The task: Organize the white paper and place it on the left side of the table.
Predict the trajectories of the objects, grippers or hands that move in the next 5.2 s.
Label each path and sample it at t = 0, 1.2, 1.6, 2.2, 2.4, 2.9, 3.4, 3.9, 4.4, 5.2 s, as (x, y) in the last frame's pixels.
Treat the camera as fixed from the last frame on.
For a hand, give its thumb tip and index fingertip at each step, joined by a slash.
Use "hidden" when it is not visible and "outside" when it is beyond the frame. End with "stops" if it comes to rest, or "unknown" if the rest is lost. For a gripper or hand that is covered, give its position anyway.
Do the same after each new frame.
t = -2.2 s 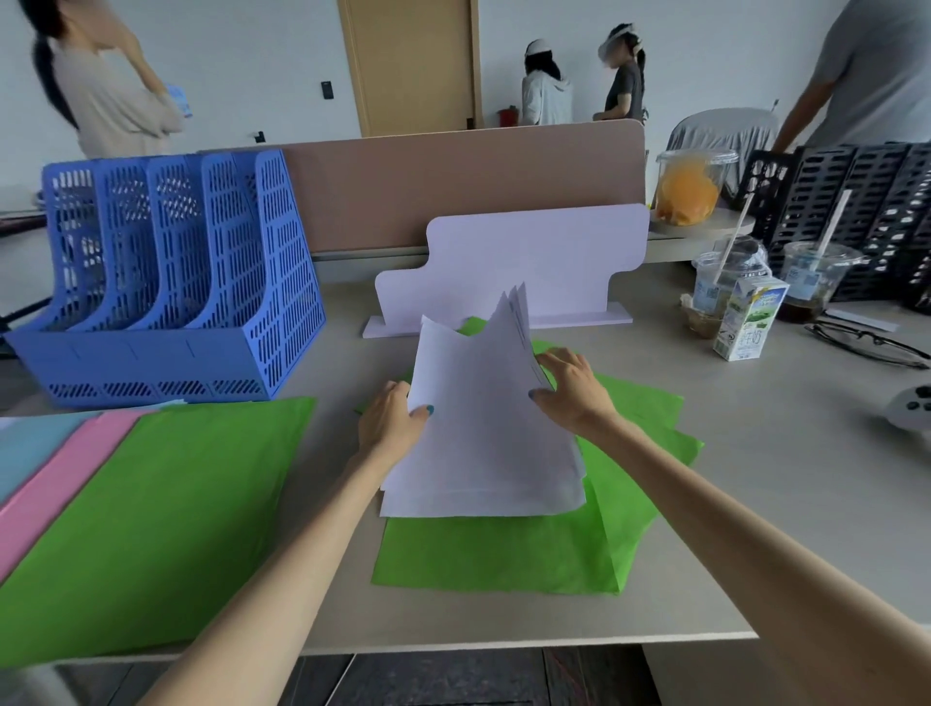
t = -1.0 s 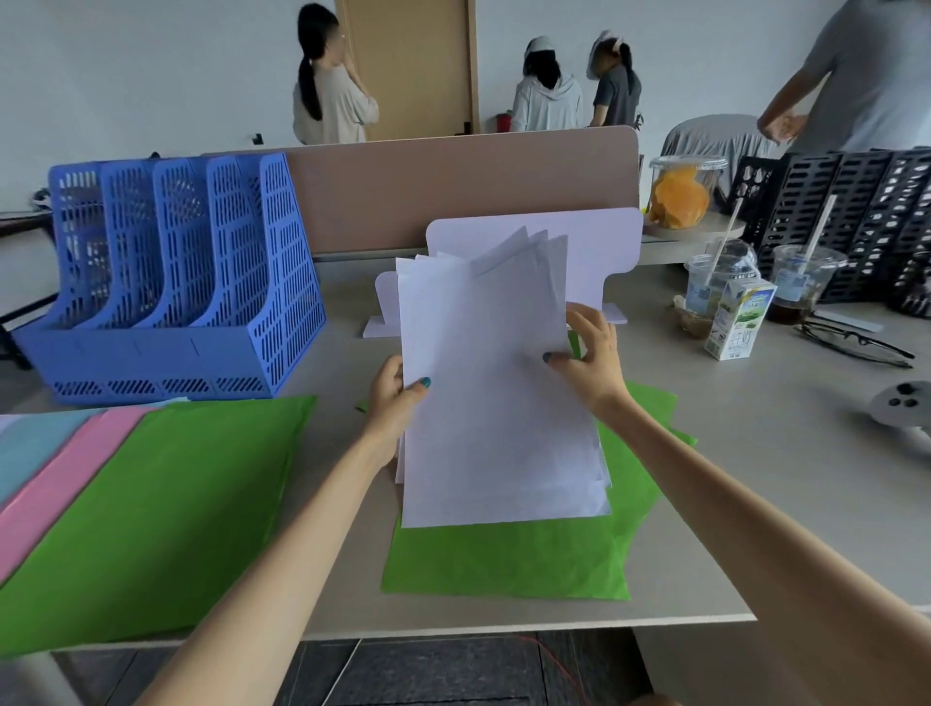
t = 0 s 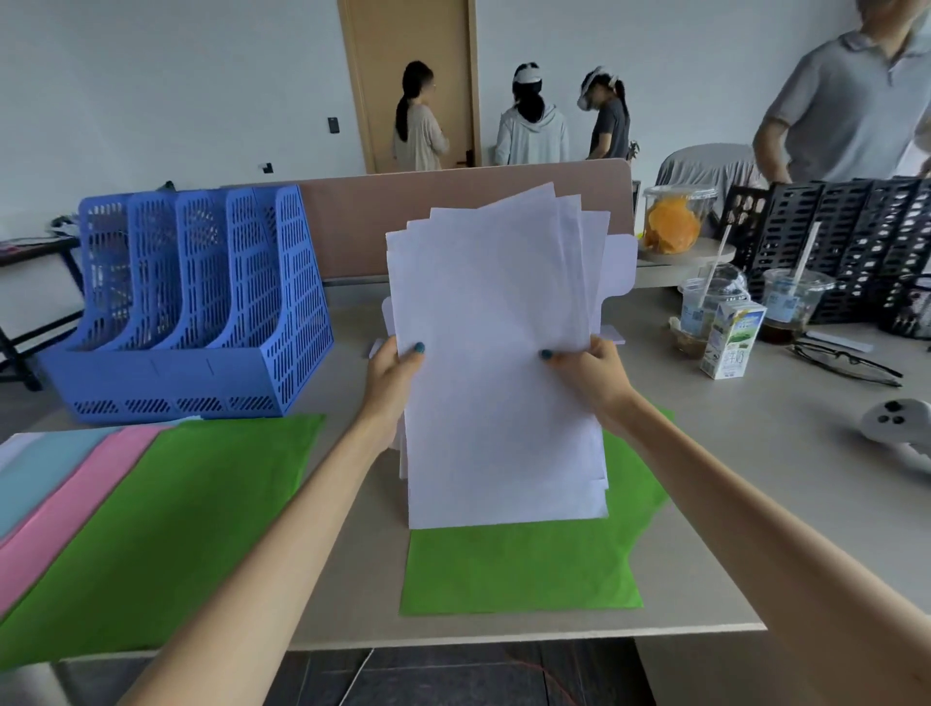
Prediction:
white paper stack: (499, 364) (504, 338) (498, 338) (485, 331) (441, 338) (258, 425) (31, 498) outside outside outside
light blue paper stack: (41, 469) (41, 469) (41, 469) (41, 469) (41, 469) (41, 469) (41, 469) (41, 469) (41, 469) (26, 491)
left hand: (423, 348)/(427, 333) (428, 277)/(402, 245) (402, 335)/(417, 331) (418, 353)/(417, 327) (368, 346)/(352, 318) (192, 457)/(219, 449) outside outside outside outside
right hand: (548, 360)/(544, 352) (548, 306)/(558, 289) (555, 320)/(565, 321) (538, 339)/(534, 344) (496, 336)/(492, 339) (325, 410)/(320, 416) (104, 466)/(120, 467) outside outside outside

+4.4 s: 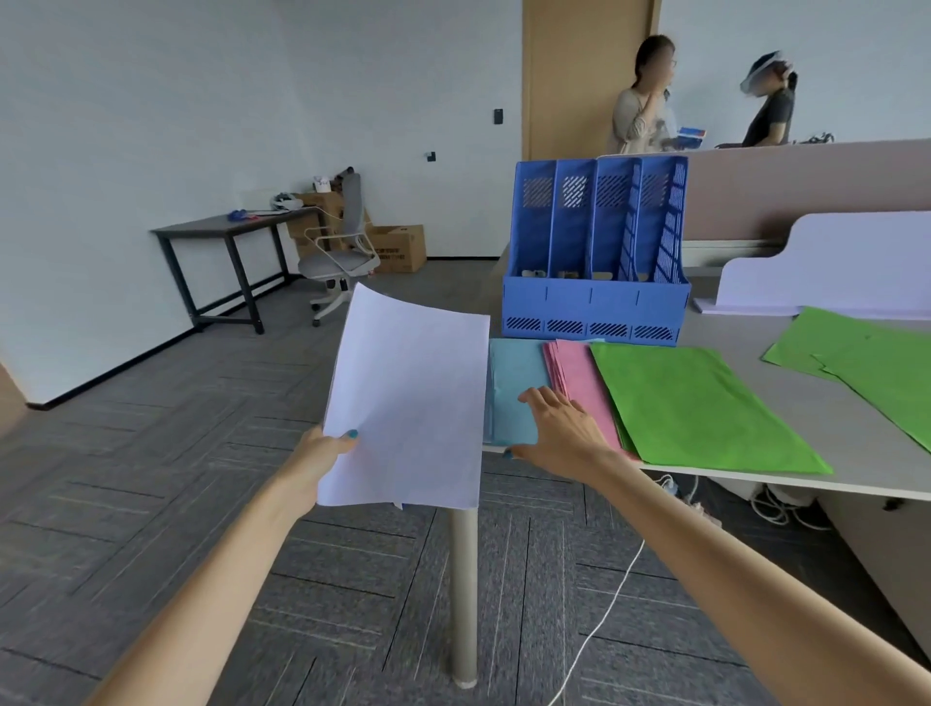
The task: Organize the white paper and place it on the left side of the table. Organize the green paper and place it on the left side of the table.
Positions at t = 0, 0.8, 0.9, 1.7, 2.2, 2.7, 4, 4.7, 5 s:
white paper stack: (409, 403) (412, 403) (415, 398) (510, 387) (510, 389) (464, 365) stops
green paper sheets: (873, 364) (873, 364) (873, 364) (873, 364) (873, 364) (873, 364) (873, 364) (873, 364) outside
light blue paper stack: (514, 386) (516, 374) (521, 374) (605, 341) (568, 349) (519, 385) (511, 369) stops
left hand: (361, 431)/(358, 423) (364, 430)/(366, 424) (369, 426)/(369, 421) (465, 389)/(446, 380) (470, 392)/(464, 386) (473, 394)/(485, 388) (815, 409)/(829, 395) outside outside
right hand: (506, 444)/(520, 390) (538, 407)/(532, 383) (551, 410)/(545, 386) (639, 365)/(629, 372) (595, 384)/(585, 382) (528, 439)/(531, 403) (898, 415)/(879, 413) outside outside

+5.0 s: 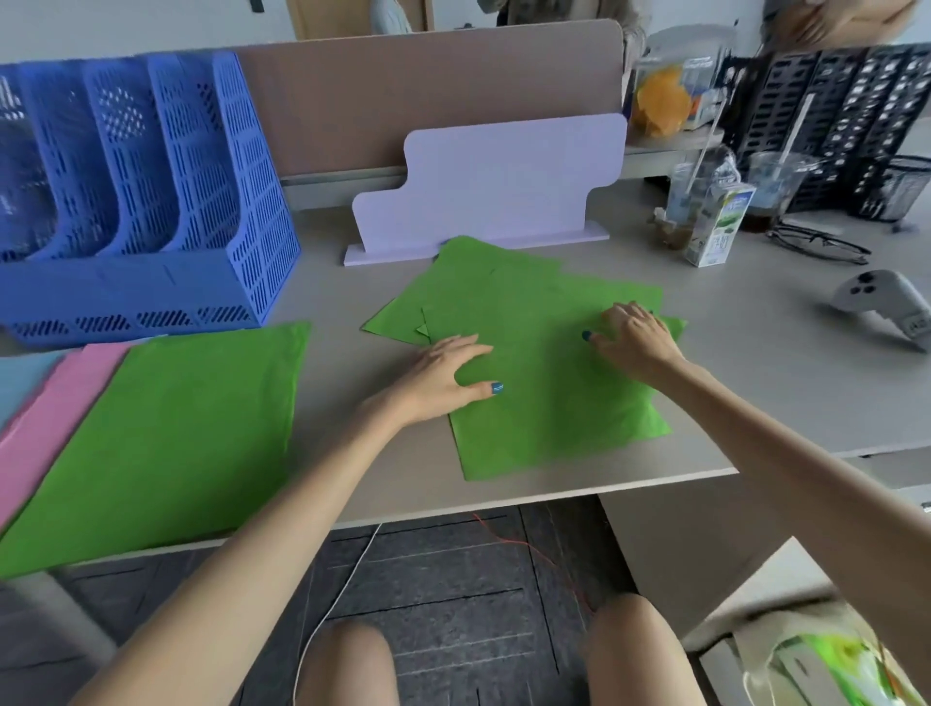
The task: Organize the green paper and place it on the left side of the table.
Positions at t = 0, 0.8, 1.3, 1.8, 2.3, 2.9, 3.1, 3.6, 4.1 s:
green paper sheets: (531, 349) (513, 360) (508, 370) (505, 371) (504, 371) (507, 346) (509, 346) (483, 317) (459, 312)
left hand: (496, 384)/(490, 341) (507, 369)/(478, 331) (444, 332)/(431, 310) (419, 323)/(415, 318) (411, 356)/(378, 337) (417, 335)/(417, 329) (443, 364)/(454, 352) (418, 347)/(411, 324) (385, 364)/(359, 344)
right hand: (592, 334)/(605, 320) (583, 297)/(588, 296) (552, 324)/(594, 303) (558, 335)/(581, 294) (562, 337)/(596, 306) (585, 311)/(601, 305) (582, 306)/(600, 302) (589, 313)/(592, 313) (603, 302)/(598, 322)

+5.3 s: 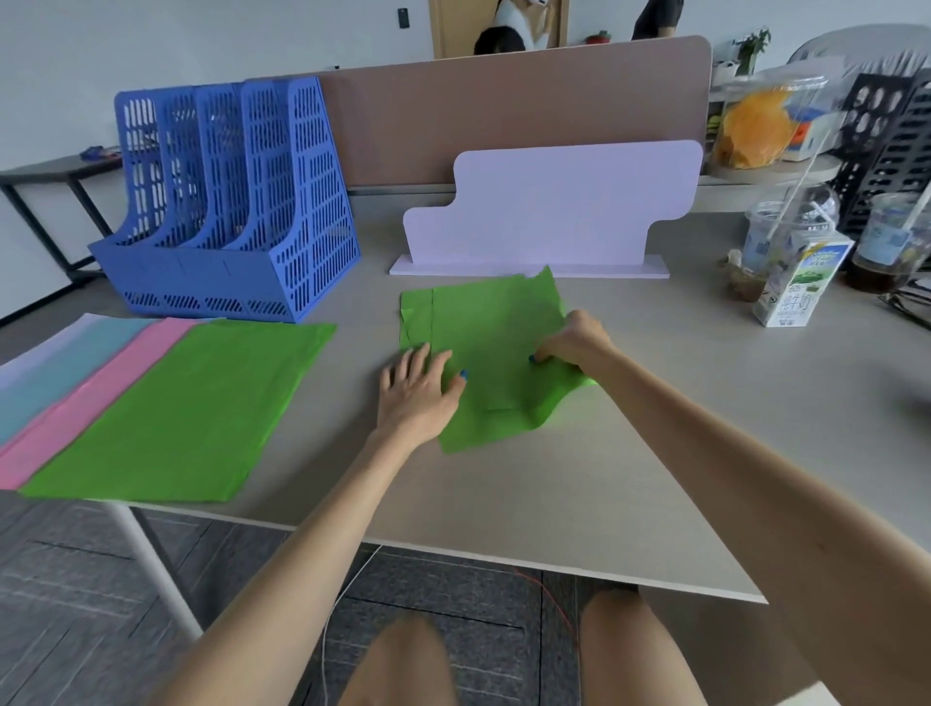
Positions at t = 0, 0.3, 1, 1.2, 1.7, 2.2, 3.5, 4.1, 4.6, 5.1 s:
green paper sheets: (492, 354) (493, 353) (474, 284) (464, 269) (473, 203) (487, 268) (265, 362) (199, 402) (210, 411) (209, 411)
left hand: (459, 372)/(447, 347) (452, 373)/(448, 348) (402, 303)/(361, 297) (411, 284)/(353, 284) (418, 224)/(350, 186) (411, 238)/(376, 223) (177, 341)/(179, 357) (103, 377)/(117, 381) (133, 395)/(121, 391) (149, 396)/(130, 383)
right hand: (530, 356)/(556, 341) (544, 325)/(556, 319) (545, 316)/(545, 308) (545, 310)/(543, 301) (535, 268)/(540, 252) (522, 270)/(540, 246) (315, 340)/(325, 337) (255, 385)/(284, 365) (266, 398)/(306, 372) (242, 415)/(281, 386)

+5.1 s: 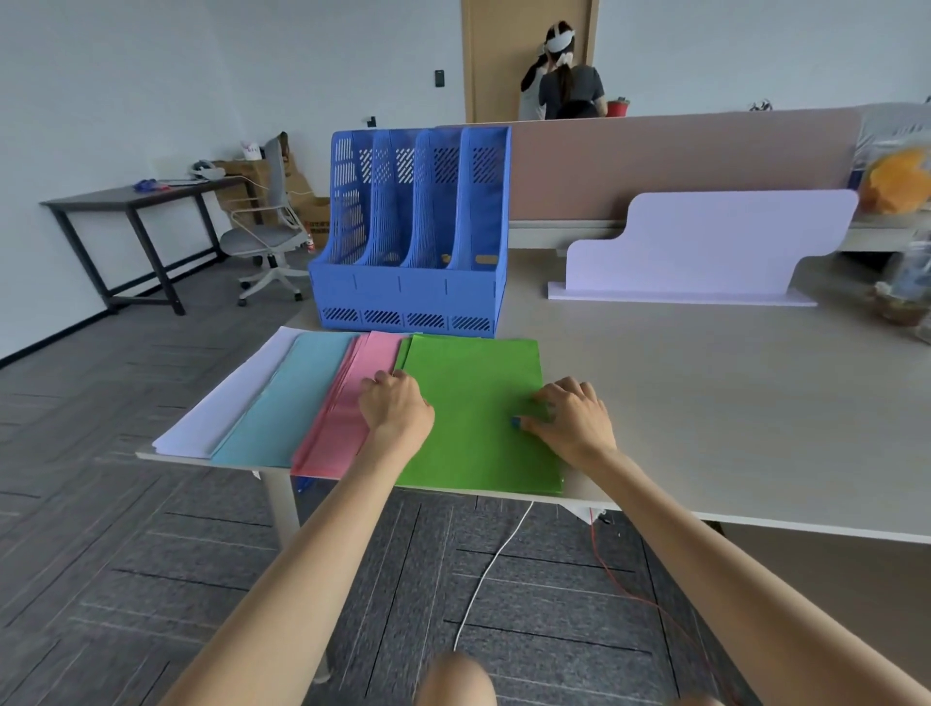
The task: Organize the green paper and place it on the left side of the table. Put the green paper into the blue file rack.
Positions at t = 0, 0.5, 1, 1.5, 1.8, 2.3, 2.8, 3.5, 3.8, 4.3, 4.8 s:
green paper sheets: (473, 412) (472, 411) (465, 406) (479, 358) (511, 313) (534, 293) (539, 287) (546, 297) (532, 315) (508, 273) (524, 206)
green paper stack: (465, 412) (470, 411) (462, 406) (477, 357) (510, 313) (537, 291) (542, 286) (548, 296) (534, 314) (509, 272) (525, 204)
left hand: (414, 398)/(392, 386) (411, 367)/(386, 395) (422, 374)/(409, 352) (421, 349)/(387, 313) (455, 311)/(417, 280) (469, 243)/(436, 221) (468, 243)/(438, 236) (470, 273)/(435, 257) (454, 272)/(427, 252) (450, 231)/(440, 218) (476, 238)/(479, 210)
right hand: (518, 415)/(535, 391) (517, 415)/(536, 392) (518, 414)/(536, 391) (544, 362)/(536, 370) (550, 326)/(546, 319) (577, 282)/(576, 268) (568, 287)/(572, 271) (585, 291)/(583, 284) (580, 297)/(568, 295) (543, 276)/(536, 269) (560, 203)/(563, 219)

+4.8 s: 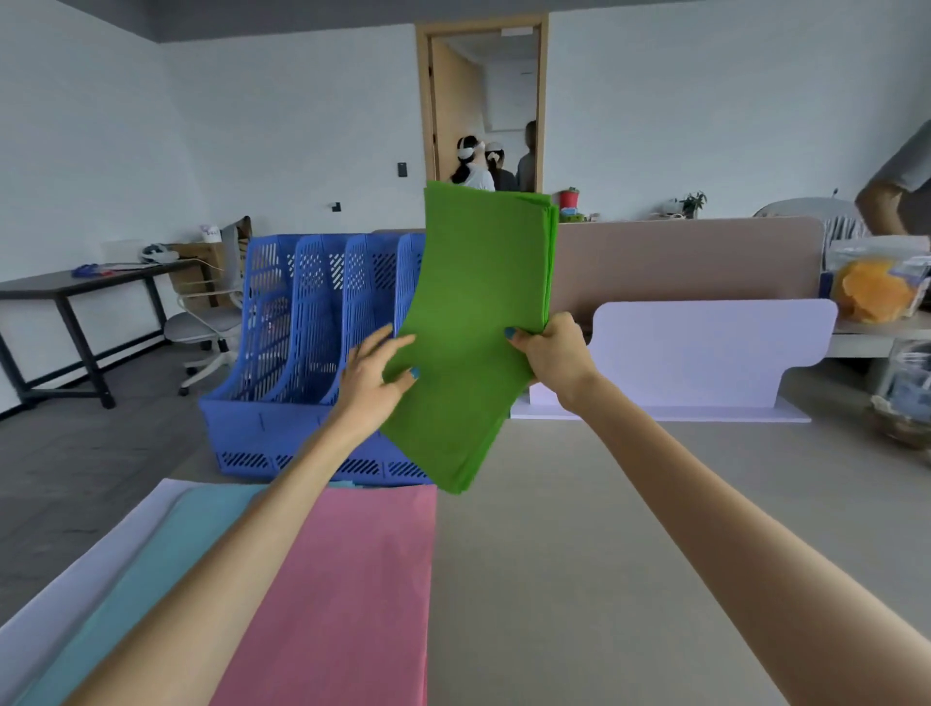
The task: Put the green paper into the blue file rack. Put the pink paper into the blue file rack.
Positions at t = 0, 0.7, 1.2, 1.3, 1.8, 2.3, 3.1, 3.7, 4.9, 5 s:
green paper sheets: (468, 335) (458, 291) (489, 278) (476, 280) (438, 296) (445, 311) (414, 327) stops
green paper stack: (468, 335) (458, 291) (489, 278) (476, 280) (438, 296) (445, 311) (414, 327) stops
pink paper stack: (342, 597) (342, 597) (342, 597) (342, 597) (342, 597) (342, 597) (342, 597) (342, 597) (324, 587) (325, 576)
left hand: (412, 371)/(415, 335) (479, 389)/(463, 333) (458, 385)/(468, 341) (440, 383)/(456, 346) (414, 394)/(430, 395) (422, 395)/(433, 382) (421, 392)/(426, 391) (373, 507)/(388, 500) (266, 555)/(282, 518) (261, 547)/(275, 508)
right hand: (512, 334)/(517, 350) (514, 302)/(510, 313) (523, 325)/(513, 323) (504, 325)/(493, 318) (455, 336)/(453, 322) (450, 348)/(461, 335) (449, 393)/(449, 394) (424, 510)/(422, 504) (353, 620)/(396, 559) (359, 608)/(414, 530)

